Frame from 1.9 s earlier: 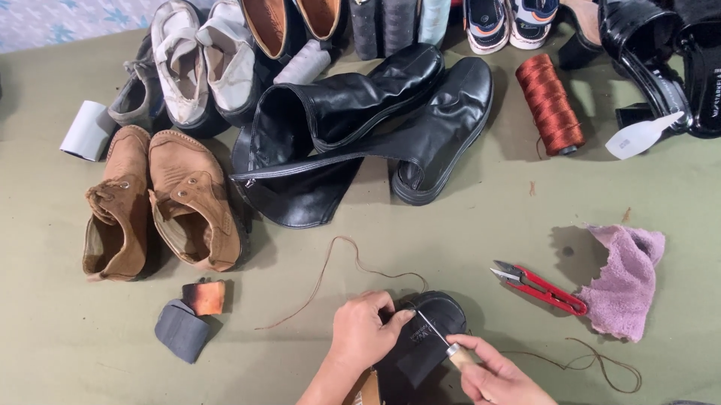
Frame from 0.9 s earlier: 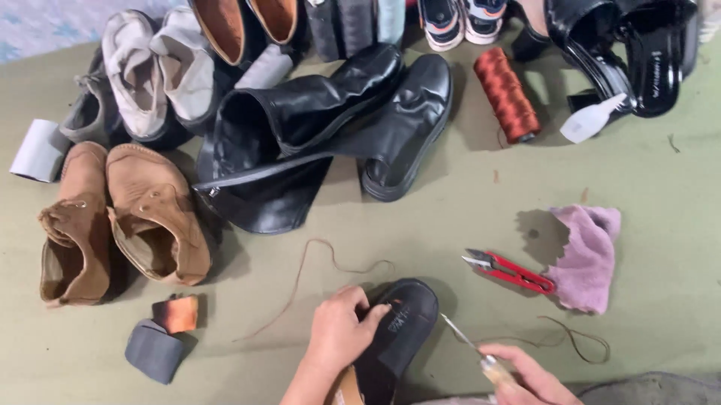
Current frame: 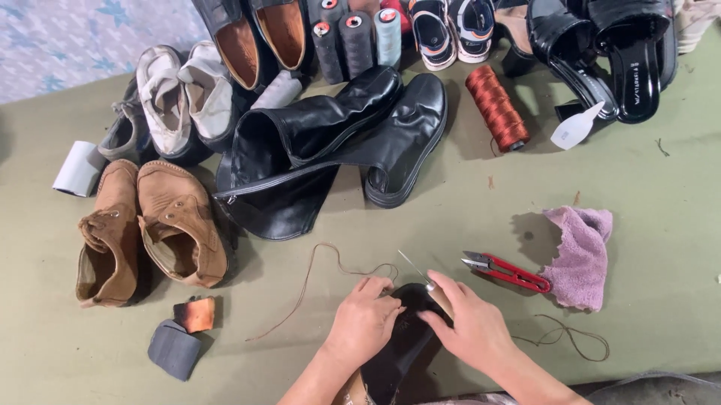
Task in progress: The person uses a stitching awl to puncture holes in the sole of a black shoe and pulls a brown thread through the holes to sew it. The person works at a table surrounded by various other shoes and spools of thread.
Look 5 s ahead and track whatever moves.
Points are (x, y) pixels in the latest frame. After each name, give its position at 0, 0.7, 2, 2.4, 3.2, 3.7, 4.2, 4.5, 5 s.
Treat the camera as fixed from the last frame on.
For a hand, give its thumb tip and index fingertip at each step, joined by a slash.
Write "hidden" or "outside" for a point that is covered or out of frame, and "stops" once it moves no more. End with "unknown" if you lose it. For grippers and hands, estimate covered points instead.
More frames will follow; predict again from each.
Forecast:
black slide sandal with tan strap: (397, 349) (398, 339) (375, 349) (384, 346) (381, 342) (378, 347) (373, 350) (372, 350) (383, 348)
wooden-handled stitching awl: (431, 288) (417, 277) (376, 279) (386, 271) (460, 259) (434, 279) stops
left hand: (398, 304)/(395, 311) (397, 305)/(390, 312) (383, 281)/(381, 289) (388, 282)/(383, 292) (385, 280)/(378, 293) (374, 296)/(396, 298) (376, 287)/(392, 282) (370, 286)/(385, 280) (389, 296)/(401, 286)
right hand: (425, 313)/(432, 274) (418, 297)/(415, 262) (381, 289)/(398, 293) (394, 292)/(388, 279) (465, 271)/(470, 259) (394, 316)/(408, 304) (396, 306)/(406, 307) (386, 302)/(396, 302) (406, 288)/(403, 288)

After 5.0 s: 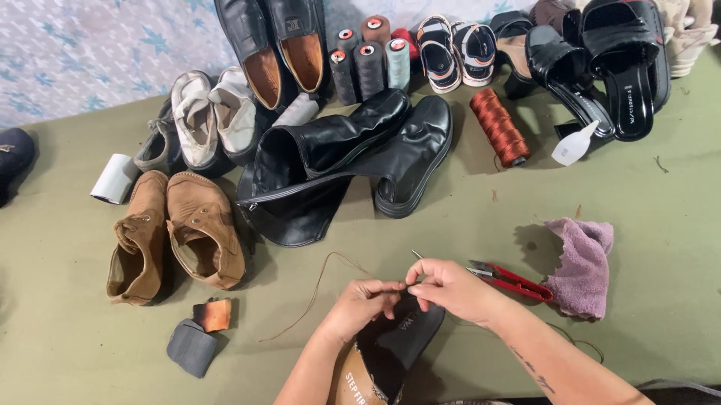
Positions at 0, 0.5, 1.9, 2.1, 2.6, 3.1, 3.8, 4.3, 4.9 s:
brown thread strand: (351, 262) (420, 291) (344, 258) (345, 262) (350, 250) (356, 224) (361, 229) stops
left hand: (395, 297)/(407, 288) (401, 290)/(398, 297) (395, 279)/(393, 290) (392, 272)/(392, 284) (322, 211)/(325, 219) (391, 285)/(381, 301) (387, 263)/(386, 273) (391, 260)/(386, 273) (372, 267)/(374, 268)
right hand: (412, 288)/(409, 288) (468, 299)/(463, 298) (423, 318)/(423, 298) (411, 323)/(411, 307) (412, 322)/(414, 312) (415, 325)/(421, 329) (408, 336)/(411, 343) (407, 327)/(418, 335) (456, 349)/(460, 356)

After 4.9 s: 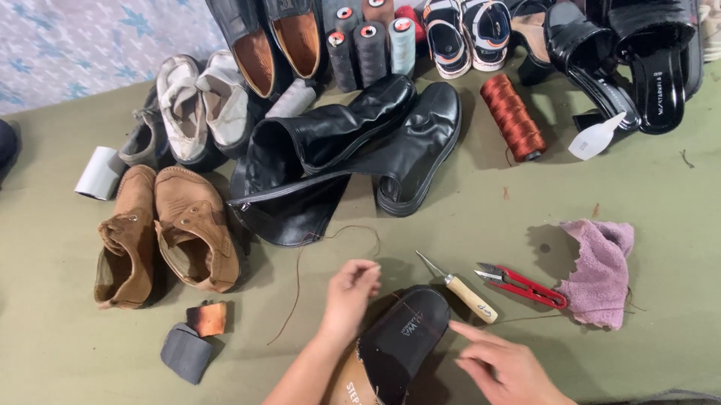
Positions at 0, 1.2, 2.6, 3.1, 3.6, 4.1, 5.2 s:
black slide sandal with tan strap: (394, 349) (396, 348) (400, 342) (400, 341) stops
wooden-handled stitching awl: (456, 286) (463, 301) (445, 320) (445, 320) (442, 319) (434, 317) (427, 316)
left hand: (374, 270)/(376, 271) (388, 311)/(386, 293) (391, 307)/(388, 291) (391, 306)/(390, 290) (391, 307)/(389, 290) (396, 306)/(388, 297) (374, 298)/(376, 297)
right hand: (463, 360)/(468, 368) (468, 322)/(462, 300) (456, 336)/(454, 319) (454, 339)/(448, 310) (452, 338)/(445, 309) (445, 334)/(429, 309) (437, 328)/(420, 304)

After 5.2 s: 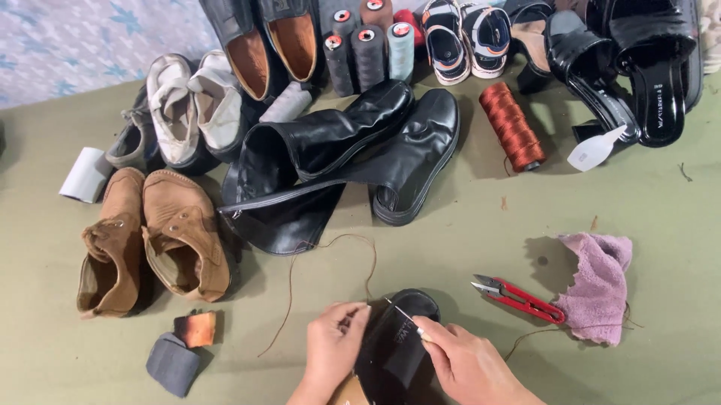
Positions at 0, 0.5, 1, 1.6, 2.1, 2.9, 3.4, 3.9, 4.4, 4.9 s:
black slide sandal with tan strap: (394, 351) (390, 363) (390, 361) (390, 361) (390, 361) (401, 363) (402, 362) (399, 355) (403, 360) (406, 362)
wooden-handled stitching awl: (422, 332) (432, 345) (431, 345) (429, 343) (432, 344) (434, 342) (432, 347) (458, 360) (457, 354) (460, 354)
brown thread strand: (360, 236) (360, 238) (361, 238) (361, 238) (359, 238) (351, 254) (348, 255) (345, 264) stops
left hand: (368, 312)/(371, 310) (386, 296)/(386, 318) (394, 293)/(390, 300) (398, 292)/(394, 297) (363, 285)/(360, 280) (404, 322)/(399, 317) (397, 323)/(382, 316) (393, 315)/(376, 317) (406, 327)/(394, 310) (414, 314)/(415, 313)
right hand: (433, 344)/(416, 318) (440, 354)/(425, 327) (441, 355)/(424, 325) (441, 355)/(424, 324) (442, 355)/(428, 326) (441, 355)/(430, 327) (441, 357)/(426, 334) (469, 382)/(454, 351) (465, 375)/(454, 339) (467, 374)/(457, 338)

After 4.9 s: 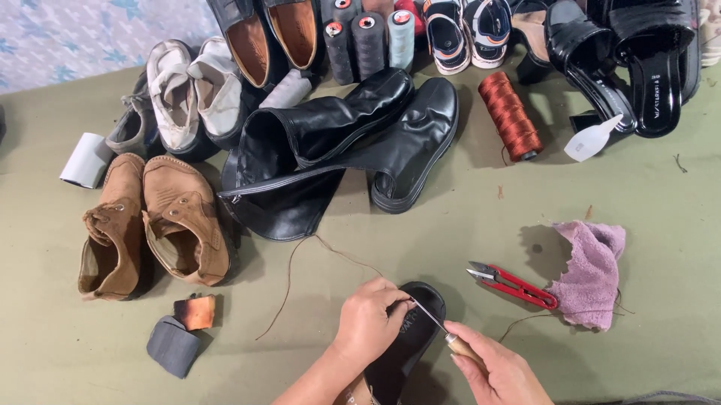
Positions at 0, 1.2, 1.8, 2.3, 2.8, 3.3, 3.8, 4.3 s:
black slide sandal with tan strap: (400, 347) (396, 349) (398, 351) (387, 352) (388, 353) (390, 358) (393, 362) (378, 351)
wooden-handled stitching awl: (452, 337) (455, 335) (450, 343) (491, 285) (470, 290) stops
left hand: (408, 301)/(409, 300) (409, 301)/(409, 302) (411, 302)/(404, 311) (394, 299)/(392, 310) (394, 306)/(411, 306) (395, 307)/(417, 310) (417, 314)/(416, 321) (385, 288)/(379, 299)
right hand: (459, 359)/(450, 324) (463, 352)/(454, 317) (458, 360)/(446, 327) (494, 301)/(488, 272) (443, 315)/(445, 301) (421, 307)/(431, 314) (424, 313)/(435, 322) (457, 310)/(460, 296)

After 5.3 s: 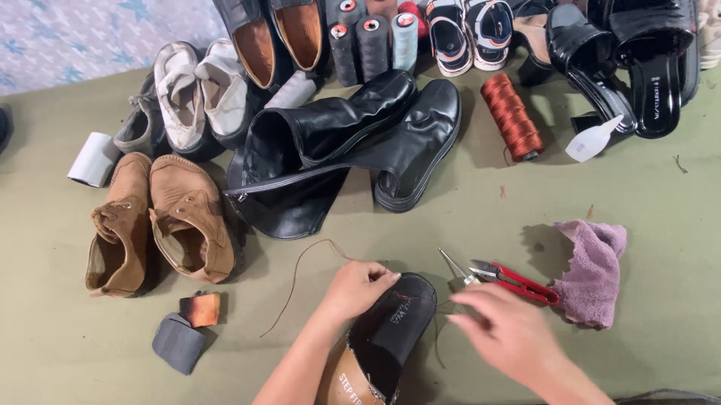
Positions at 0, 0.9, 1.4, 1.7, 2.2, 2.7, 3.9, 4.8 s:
brown thread strand: (341, 251) (359, 245) (359, 208) (361, 211) (360, 212) (363, 217) (363, 219) (352, 225)
left hand: (395, 274)/(391, 287) (344, 214)/(345, 206) (393, 274)/(396, 280) (390, 269)/(390, 277) (397, 277)/(394, 285) (393, 251)/(394, 262) (398, 245)/(397, 256) (346, 254)/(345, 245)
right hand: (457, 319)/(457, 301) (410, 319)/(406, 302) (414, 322)/(413, 320) (411, 330)/(410, 326) (413, 331)/(409, 327) (406, 322)/(412, 304) (402, 311)/(407, 316) (568, 335)/(570, 326)

